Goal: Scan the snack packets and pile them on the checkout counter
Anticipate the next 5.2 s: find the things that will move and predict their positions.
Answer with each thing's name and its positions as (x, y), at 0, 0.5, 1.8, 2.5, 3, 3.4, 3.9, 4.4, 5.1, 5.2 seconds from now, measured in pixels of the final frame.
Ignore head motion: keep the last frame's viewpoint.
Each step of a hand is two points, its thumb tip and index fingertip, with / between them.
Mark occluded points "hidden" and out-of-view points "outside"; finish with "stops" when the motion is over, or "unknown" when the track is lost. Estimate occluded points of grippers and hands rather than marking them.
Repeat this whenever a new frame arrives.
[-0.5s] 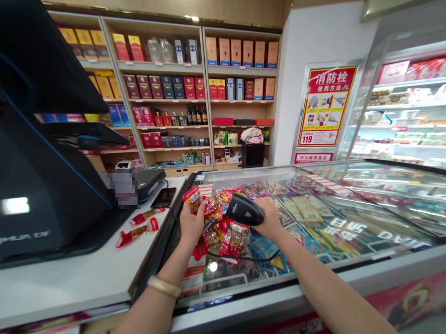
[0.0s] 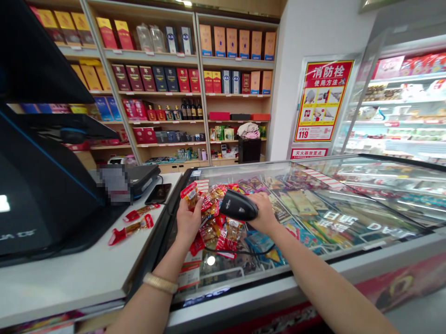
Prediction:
black handheld barcode scanner: (238, 206) (249, 195) (249, 194) (241, 199) (241, 200) (251, 191) (255, 191) (255, 192) (250, 194) (251, 194)
red snack packet: (190, 197) (198, 179) hidden hidden hidden hidden hidden hidden hidden hidden
red snack packet: (131, 230) (131, 230) (141, 196) (204, 188) (203, 183) (201, 179) hidden hidden hidden hidden
red snack packet: (141, 212) (141, 212) (141, 212) (141, 212) (141, 212) (141, 212) (141, 212) (149, 209) (152, 190) (164, 185)
left hand: (201, 198)/(197, 195) (201, 185)/(201, 178) (156, 203)/(147, 202) (211, 192)/(209, 192) unknown
right hand: (242, 213)/(240, 206) (249, 203)/(249, 196) (249, 201)/(251, 196) (242, 208)/(244, 200) (242, 208)/(243, 201) (250, 201)/(252, 193) (252, 200)/(256, 193) (253, 200)/(256, 196) (248, 203)/(252, 196) (248, 202)/(251, 195)

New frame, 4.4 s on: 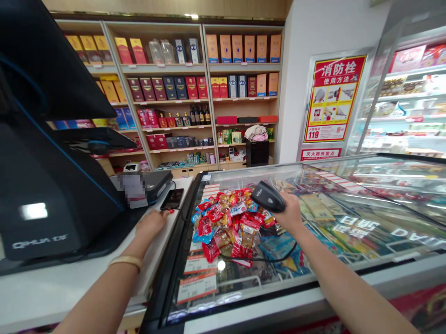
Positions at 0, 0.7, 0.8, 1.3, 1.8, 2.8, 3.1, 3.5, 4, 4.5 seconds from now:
black handheld barcode scanner: (268, 197) (263, 199) (264, 198) (254, 206) (252, 206) (265, 193) (265, 194) (267, 192) (267, 196) (266, 198)
red snack packet: (164, 213) (169, 196) (181, 192) (218, 195) (220, 196) hidden hidden hidden hidden hidden
left hand: (166, 212)/(160, 216) (178, 200)/(173, 198) (191, 193)/(187, 190) (221, 200)/(222, 199) (222, 202)/(221, 209) (235, 216)/(229, 193) (234, 217)/(230, 197) (177, 196)/(175, 187) (199, 217)/(189, 219) (193, 214)/(187, 214)
right hand: (266, 205)/(269, 200) (261, 207)/(264, 201) (261, 207)/(264, 199) (256, 215)/(256, 207) (253, 216)/(254, 206) (265, 203)/(267, 197) (267, 202)/(268, 196) (267, 202)/(270, 196) (267, 204)/(269, 199) (266, 206)/(268, 201)

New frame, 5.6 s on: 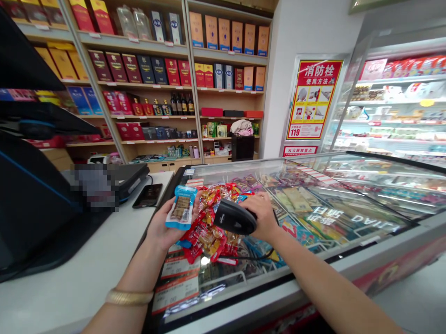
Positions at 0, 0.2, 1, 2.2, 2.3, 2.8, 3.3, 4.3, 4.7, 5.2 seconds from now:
black handheld barcode scanner: (235, 217) (230, 223) (227, 222) (240, 207) (240, 207) (240, 207) (239, 208) (238, 207) (237, 208) (241, 208)
blue snack packet: (182, 208) (186, 212) (187, 212) (68, 238) stops
red snack packet: hidden hidden hidden hidden hidden (186, 202) (182, 192) (189, 196) (190, 195) (152, 196)
left hand: (178, 198)/(193, 190) (182, 196)/(198, 192) (184, 196)/(198, 192) (148, 195)/(146, 192) (174, 194)/(170, 189) (185, 205)/(189, 202) (172, 196)/(178, 195) (189, 196)/(181, 184) (189, 196)/(181, 186) (145, 208)/(145, 210)
right hand: (238, 220)/(237, 213) (234, 224)/(233, 218) (233, 228)/(231, 219) (244, 213)/(241, 206) (245, 213)/(241, 205) (243, 213)/(242, 206) (243, 213)/(242, 206) (243, 213)/(241, 205) (241, 215)/(239, 208) (244, 213)/(243, 206)

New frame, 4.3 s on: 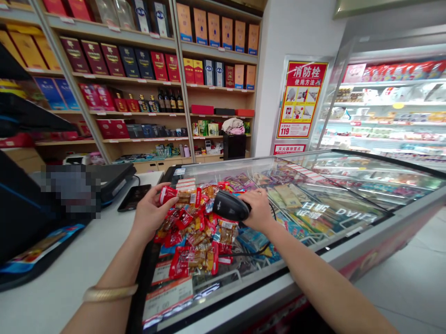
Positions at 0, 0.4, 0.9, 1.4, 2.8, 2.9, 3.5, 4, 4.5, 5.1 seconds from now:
black handheld barcode scanner: (231, 206) (230, 208) (234, 207) (233, 206) (229, 213) (228, 215) (224, 222) (231, 212) (233, 208) (234, 204)
red snack packet: (180, 197) (181, 196) (139, 198) (92, 223) (87, 232) stops
red snack packet: hidden hidden hidden hidden (185, 198) (184, 200) (190, 206) (136, 203) (110, 220) (102, 234)
left hand: (180, 197)/(171, 184) (180, 197)/(172, 186) (131, 211)/(132, 214) (121, 222)/(106, 229) (179, 192)/(183, 193) (177, 193)/(182, 195) (182, 199)/(187, 197) (145, 203)/(142, 199) (125, 216)/(110, 214) (198, 221)/(192, 209)
right hand: (237, 212)/(234, 204) (234, 214)/(233, 207) (238, 212)/(236, 205) (238, 211)/(235, 204) (234, 214)/(232, 209) (234, 213)/(232, 211) (233, 216)/(227, 214) (237, 211)/(234, 209) (239, 209)/(236, 205) (238, 209)/(237, 202)

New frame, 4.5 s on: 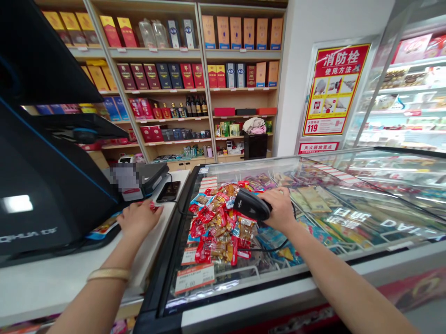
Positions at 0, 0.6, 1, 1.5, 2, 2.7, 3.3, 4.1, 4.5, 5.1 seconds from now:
red snack packet: (151, 207) (146, 217) stops
red snack packet: hidden (211, 208) (198, 194) (205, 196) (206, 198) (192, 193) (159, 214) stops
blue snack packet: hidden hidden hidden hidden hidden (203, 200) (203, 200) (204, 201) (197, 197) (206, 189)
left hand: (162, 205)/(151, 203) (219, 214)/(214, 204) (196, 193)/(202, 193) (209, 198)/(204, 202) (206, 200)/(203, 203) (194, 197)/(194, 190) (161, 221)/(163, 214) (205, 201)/(197, 191) (197, 196)/(187, 192) (206, 196)/(196, 201)

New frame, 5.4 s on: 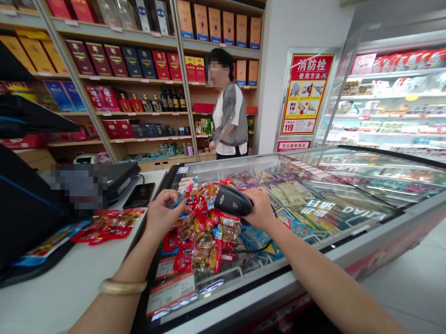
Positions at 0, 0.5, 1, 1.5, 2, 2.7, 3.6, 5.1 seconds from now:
black handheld barcode scanner: (233, 201) (236, 202) (235, 201) (234, 201) (234, 201) (234, 204) (231, 214) (233, 206)
blue snack packet: (185, 192) (161, 192) (101, 222) (92, 227) stops
red snack packet: hidden hidden (189, 231) (187, 229) (186, 224) (176, 212) (178, 222) (61, 239)
left hand: (184, 200)/(173, 206) (160, 199)/(154, 204) (100, 234)/(105, 226) (181, 239)/(181, 218) (182, 231)/(187, 212) (173, 204)/(187, 201) (183, 210)/(189, 213) (182, 292)/(202, 265)

